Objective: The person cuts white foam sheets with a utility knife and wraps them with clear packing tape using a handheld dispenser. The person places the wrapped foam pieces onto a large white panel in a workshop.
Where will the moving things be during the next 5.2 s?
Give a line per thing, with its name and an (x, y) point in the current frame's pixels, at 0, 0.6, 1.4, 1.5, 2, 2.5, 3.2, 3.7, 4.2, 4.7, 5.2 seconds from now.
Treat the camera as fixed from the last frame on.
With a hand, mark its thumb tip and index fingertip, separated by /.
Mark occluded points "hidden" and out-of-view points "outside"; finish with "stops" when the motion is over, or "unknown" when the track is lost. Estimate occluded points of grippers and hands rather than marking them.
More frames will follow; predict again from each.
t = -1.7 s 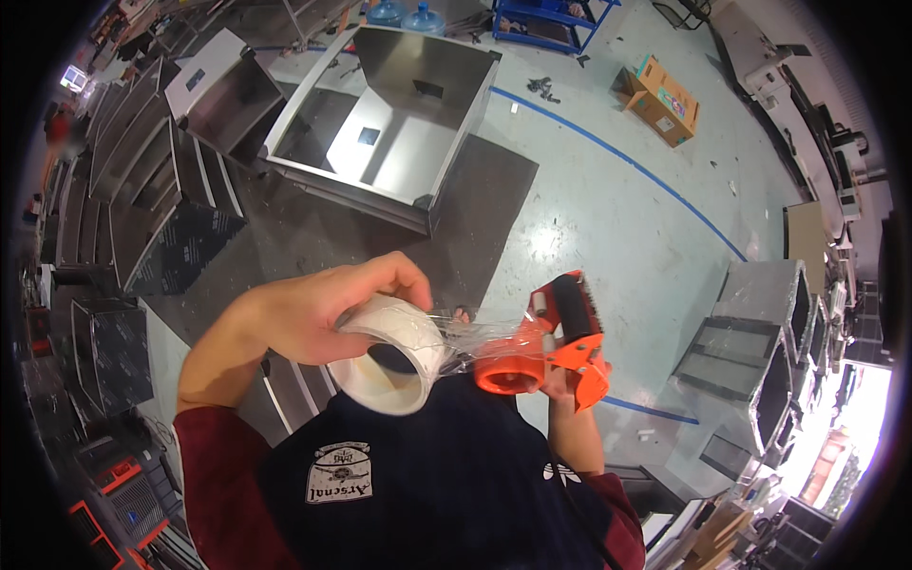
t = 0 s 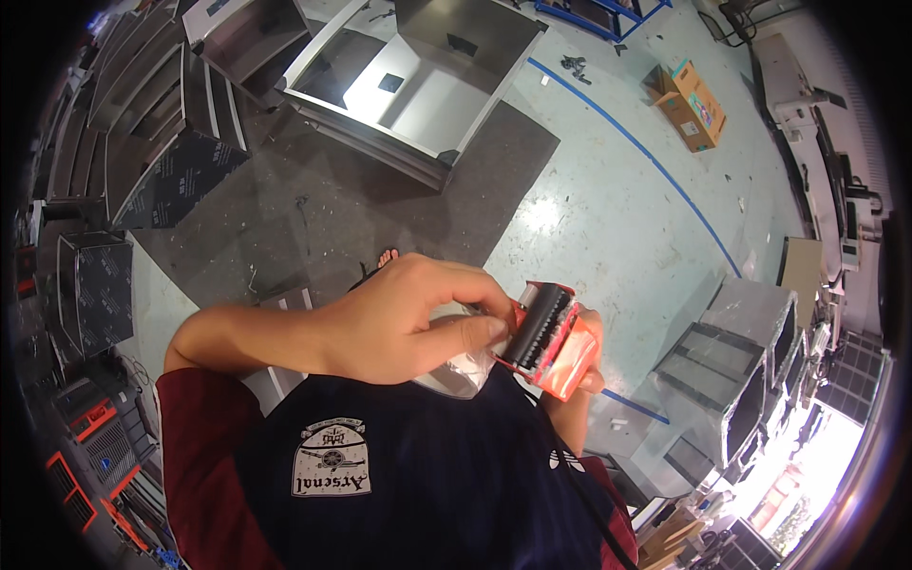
orange tape dispenser: (553, 346) (575, 351) (644, 341) (642, 358) (630, 419) (672, 384) (683, 231) (377, 226) (231, 201) (191, 108) (253, 16)
nearly empty white tape roll: (456, 359) (452, 343) (536, 170) (577, 214) (769, 301) hidden hidden hidden hidden hidden hidden
left hand: (490, 334)/(497, 330) (501, 312)/(499, 326) (537, 180)/(546, 160) (571, 218)/(583, 201) (750, 311)/(769, 292) (684, 243)/(688, 238) (466, 263)/(457, 263) (315, 311)/(319, 313) (233, 229)/(238, 224) (178, 131)/(184, 136) (183, 26)/(190, 19)
right hand: (588, 382)/(544, 354) (620, 376)/(597, 340) (644, 369)/(637, 341) (641, 385)/(636, 359) (637, 434)/(636, 419) (667, 404)/(668, 386) (689, 254)/(675, 241) (405, 223)/(386, 230) (230, 192)/(236, 203) (189, 103)/(195, 106) (262, 4)/(261, 11)

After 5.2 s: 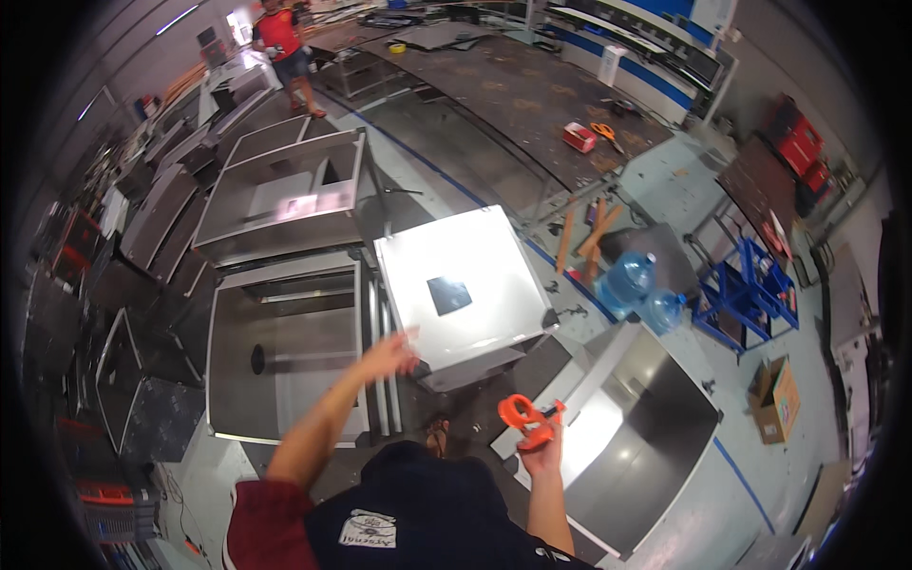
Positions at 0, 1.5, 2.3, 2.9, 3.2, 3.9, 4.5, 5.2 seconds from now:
orange tape dispenser: (532, 423) (511, 419) (499, 439) (497, 456) (517, 548) outside outside hidden
yellow tape roll: (398, 48) (398, 48) (398, 48) (450, 93) (517, 360) outside outside outside
left hand: (410, 345)/(415, 326) (384, 97)/(382, 105) (393, 84)/(393, 100) (455, 89)/(454, 84) (497, 420)/(511, 402) outside outside unknown
right hand: (552, 420)/(540, 415) (534, 427)/(520, 419) (521, 450)/(513, 439) (506, 476)/(503, 459) outside/(543, 532) outside outside unknown

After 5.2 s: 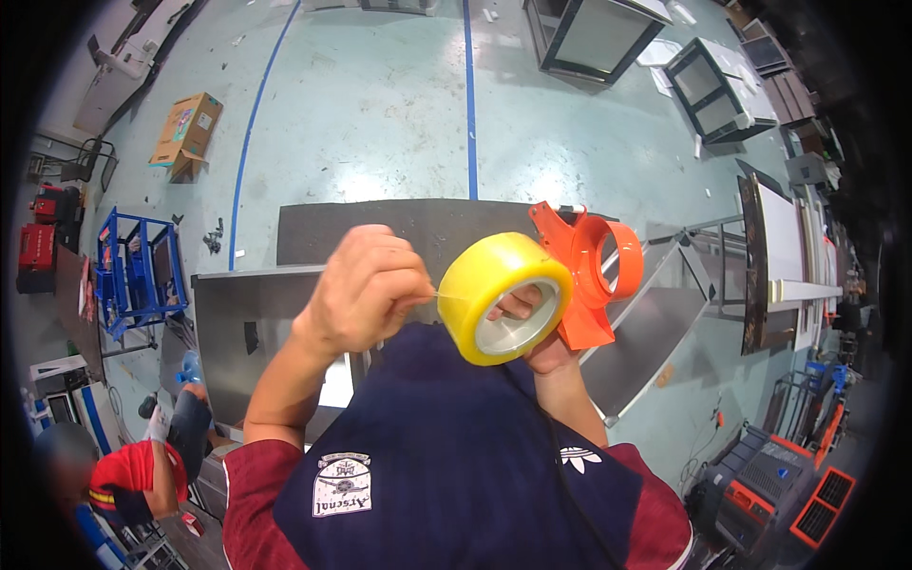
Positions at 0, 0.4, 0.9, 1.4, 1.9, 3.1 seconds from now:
orange tape dispenser: (584, 271) (681, 212) (704, 193) (651, 86) (619, 39) (676, 33)
yellow tape roll: (503, 298) (631, 171) (681, 114) outside outside outside
left hand: (429, 283)/(419, 279) (512, 132)/(541, 162) (594, 141)/(590, 152) outside outside outside
right hand: (587, 274)/(543, 266) (724, 260)/(673, 175) (735, 242)/(686, 161) (669, 98)/(656, 83) (586, 43)/(631, 42) (660, 34)/(677, 19)

